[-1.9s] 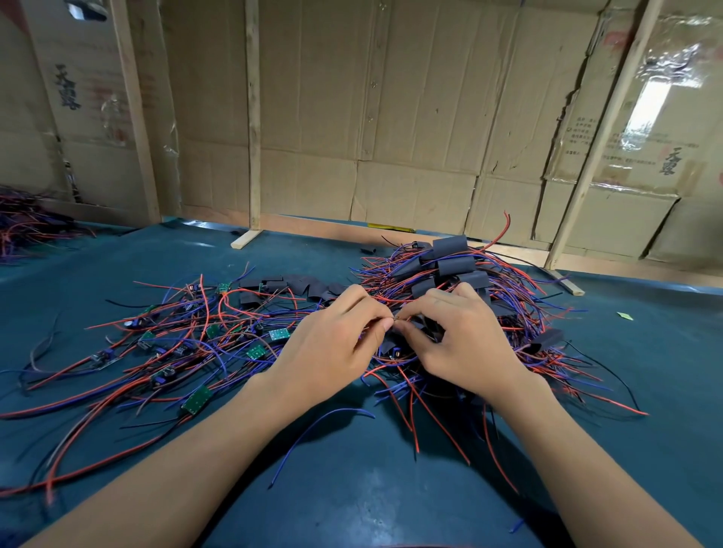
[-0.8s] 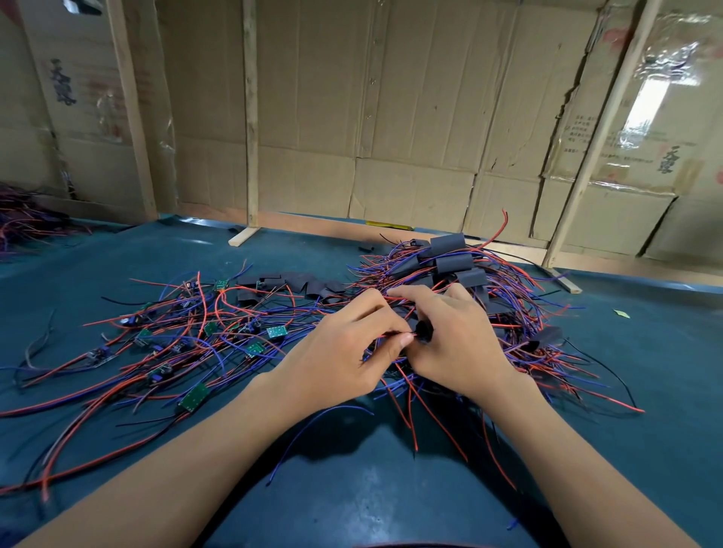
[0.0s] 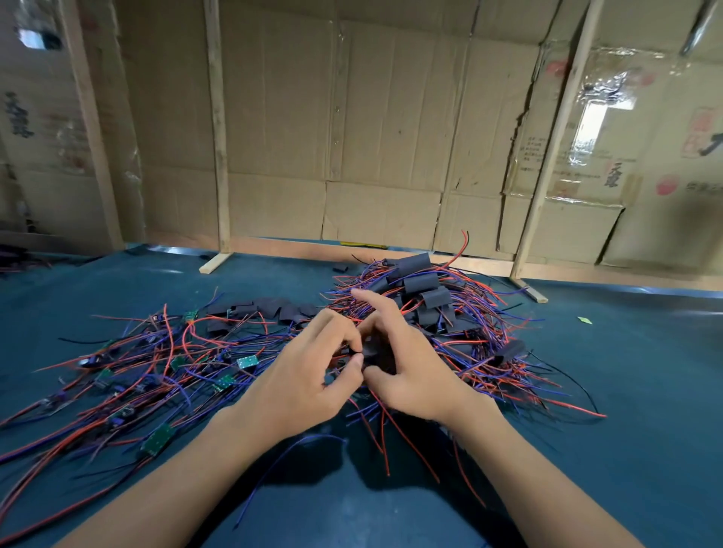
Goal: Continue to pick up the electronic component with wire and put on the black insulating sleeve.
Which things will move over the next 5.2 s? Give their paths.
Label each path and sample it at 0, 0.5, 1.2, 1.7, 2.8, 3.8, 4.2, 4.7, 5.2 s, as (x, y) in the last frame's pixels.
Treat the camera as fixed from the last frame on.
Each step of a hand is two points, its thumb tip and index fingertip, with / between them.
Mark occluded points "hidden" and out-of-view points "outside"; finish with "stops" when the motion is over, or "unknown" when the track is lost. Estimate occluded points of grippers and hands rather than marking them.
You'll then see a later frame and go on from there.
small green circuit board with wires: (340, 347) (324, 340) (342, 337) (345, 338) (340, 358) (350, 354) (324, 353) (315, 342) (321, 341)
black insulating sleeve: (378, 354) (342, 337) (335, 342) (329, 353) (329, 352) (342, 357) (334, 350) (337, 337) (345, 336)
left hand: (357, 356)/(356, 350) (348, 346)/(334, 334) (352, 356)/(353, 311) (348, 365)/(341, 342) (338, 370)/(336, 343) (353, 370)/(352, 341) (350, 367)/(347, 337) (350, 355)/(353, 307) (333, 359)/(337, 333)
right hand: (366, 364)/(354, 291) (363, 334)/(353, 324) (381, 315)/(379, 307) (401, 302)/(397, 295) (363, 353)/(351, 365) (363, 354)/(364, 355) (360, 346)/(359, 350) (358, 336)/(357, 342) (360, 330)/(361, 328)

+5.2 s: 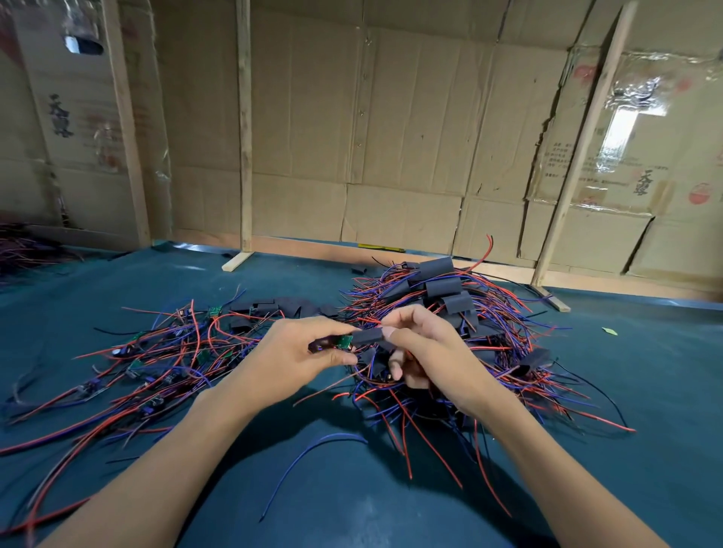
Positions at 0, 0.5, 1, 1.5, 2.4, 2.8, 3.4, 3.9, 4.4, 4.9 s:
small green circuit board with wires: (345, 341) (350, 334) (355, 332) (360, 329) (359, 327) (364, 321) (359, 319) (367, 327) (387, 305) (449, 291)
black insulating sleeve: (368, 337) (375, 340) (377, 336) (375, 334) (374, 332) (378, 320) (380, 324) (375, 329) (390, 305) (457, 290)
left hand: (356, 359)/(360, 334) (353, 347)/(361, 305) (347, 339)/(360, 315) (350, 326)/(357, 320) (354, 321)/(359, 321) (352, 325)/(359, 316) (355, 327)/(357, 311) (357, 326)/(363, 311) (342, 299)/(354, 304) (250, 353)/(228, 347)
right hand: (384, 331)/(384, 329) (371, 355)/(370, 323) (377, 347)/(375, 322) (376, 343)/(368, 327) (383, 321)/(366, 337) (389, 324)/(377, 310) (381, 332)/(377, 306) (371, 342)/(372, 315) (381, 317)/(377, 292) (452, 293)/(446, 289)

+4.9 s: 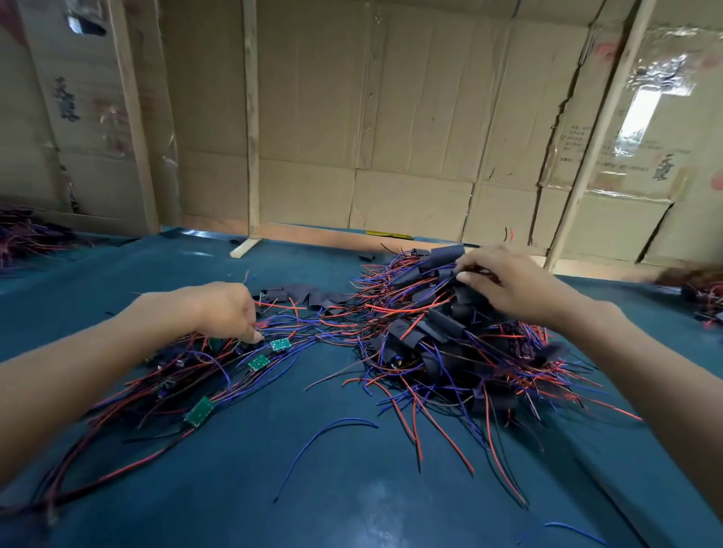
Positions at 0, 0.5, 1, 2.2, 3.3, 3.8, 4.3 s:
black insulating sleeve: (469, 277) (462, 275) (453, 273) stops
small green circuit board with wires: (280, 343) (283, 344) (277, 289) (395, 301) (488, 311) (468, 315) (484, 306)
black insulating sleeve: hidden hidden hidden hidden hidden (320, 298) (372, 304)
left hand: (260, 338)/(238, 331) (295, 343)/(281, 327) (287, 305)/(278, 294) (392, 293)/(404, 290) (353, 269)/(351, 276) (327, 302)/(325, 289) (374, 296)/(377, 289)
right hand: (464, 279)/(458, 275) (443, 262)/(431, 251) (382, 341)/(365, 329) (406, 302)/(395, 299) (424, 294)/(414, 291) (400, 300)/(387, 313) (411, 292)/(404, 302)

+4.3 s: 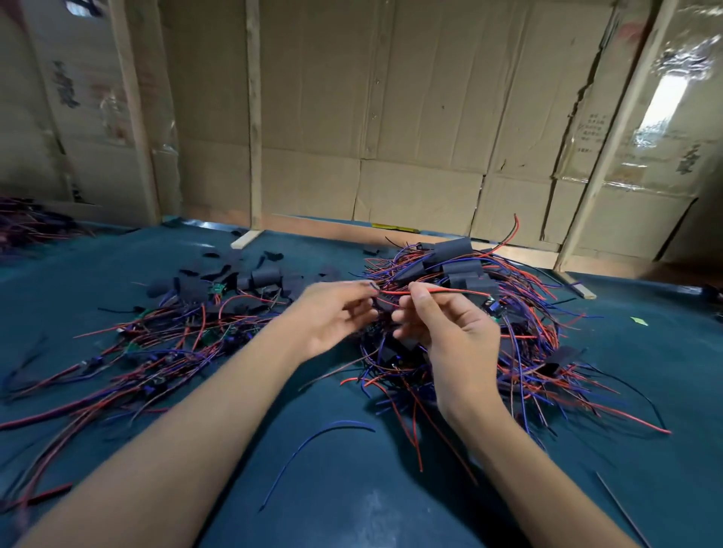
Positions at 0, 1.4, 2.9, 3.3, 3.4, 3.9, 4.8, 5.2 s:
small green circuit board with wires: (493, 305) (497, 309) (410, 297) (402, 295) (403, 295) (416, 293) (405, 300) (399, 301)
black insulating sleeve: (374, 301) (374, 297) (361, 286) (376, 296) (376, 297) (384, 298) (387, 301) (395, 301)
left hand: (375, 292)/(379, 285) (362, 276)/(378, 293) (361, 285)/(362, 269) (379, 298)/(384, 273) (380, 300)/(386, 274) (383, 312)/(392, 292) (388, 310)/(389, 296) (396, 320)/(393, 289)
right hand: (414, 289)/(406, 300) (413, 298)/(409, 298) (418, 294)/(394, 282) (416, 294)/(404, 288) (415, 296)/(408, 292) (424, 285)/(422, 294) (415, 298)/(405, 298) (411, 299)/(413, 288)

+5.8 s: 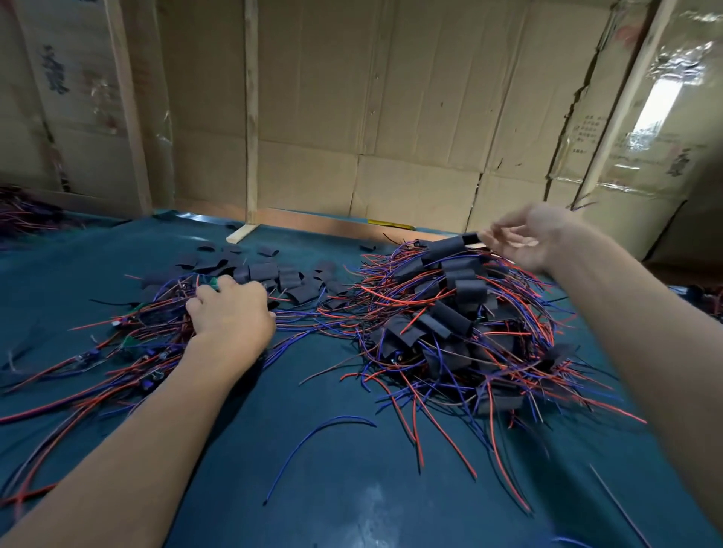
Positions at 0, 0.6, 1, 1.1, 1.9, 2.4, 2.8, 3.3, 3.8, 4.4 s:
small green circuit board with wires: hidden hidden (308, 253) (326, 252) (434, 286) (483, 291) (490, 295) (492, 300) (502, 298) (529, 292)
black insulating sleeve: hidden hidden hidden hidden hidden hidden hidden (314, 286) (332, 276) (374, 290)
left hand: (272, 311)/(248, 302) (288, 318)/(295, 326) (303, 250)/(323, 227) (318, 250)/(347, 221) (384, 297)/(380, 283) (390, 304)/(395, 296) (375, 279)/(371, 297) (315, 295)/(300, 284) (336, 283)/(317, 268) (377, 300)/(375, 270)
right hand: (493, 228)/(489, 224) (516, 251)/(560, 218) (399, 317)/(387, 300) (378, 325)/(370, 312) (459, 272)/(449, 273) (442, 282)/(432, 277) (424, 285)/(406, 291) (418, 290)/(405, 317) (430, 282)/(416, 300) (443, 278)/(440, 274)

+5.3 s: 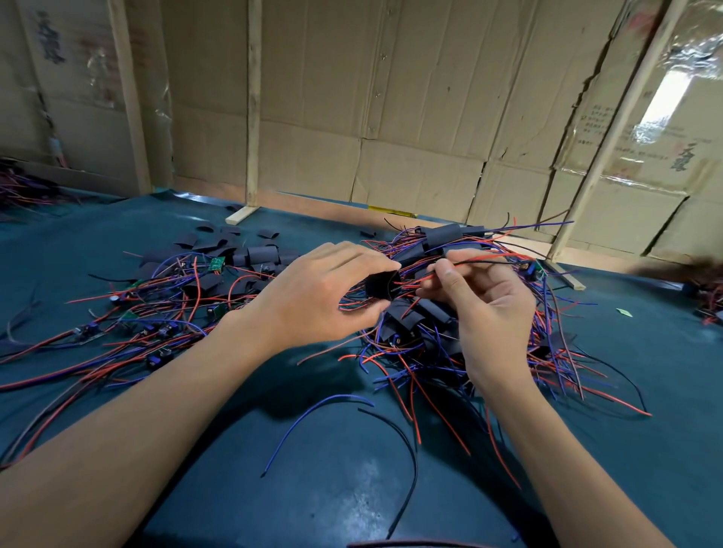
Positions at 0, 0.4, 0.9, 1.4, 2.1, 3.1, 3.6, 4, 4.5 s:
small green circuit board with wires: (532, 270) (504, 281) (447, 274) (442, 264) (409, 277) (400, 281) (395, 289) (365, 243) (488, 252)
black insulating sleeve: (382, 285) (381, 287) (363, 279) (348, 269) (377, 275) (374, 282) (382, 291) (359, 245) (488, 254)
left hand: (380, 298)/(389, 261) (386, 297)/(389, 263) (375, 275)/(376, 268) (360, 267)/(360, 254) (381, 284)/(383, 252) (378, 292)/(383, 259) (386, 298)/(391, 267) (369, 251)/(373, 230) (493, 258)/(493, 237)
right hand: (443, 265)/(447, 260) (416, 278)/(419, 273) (421, 264)/(406, 289) (449, 255)/(439, 269) (420, 282)/(412, 281) (409, 281)/(405, 289) (405, 287)/(409, 293) (396, 290)/(397, 285) (360, 324)/(356, 315)

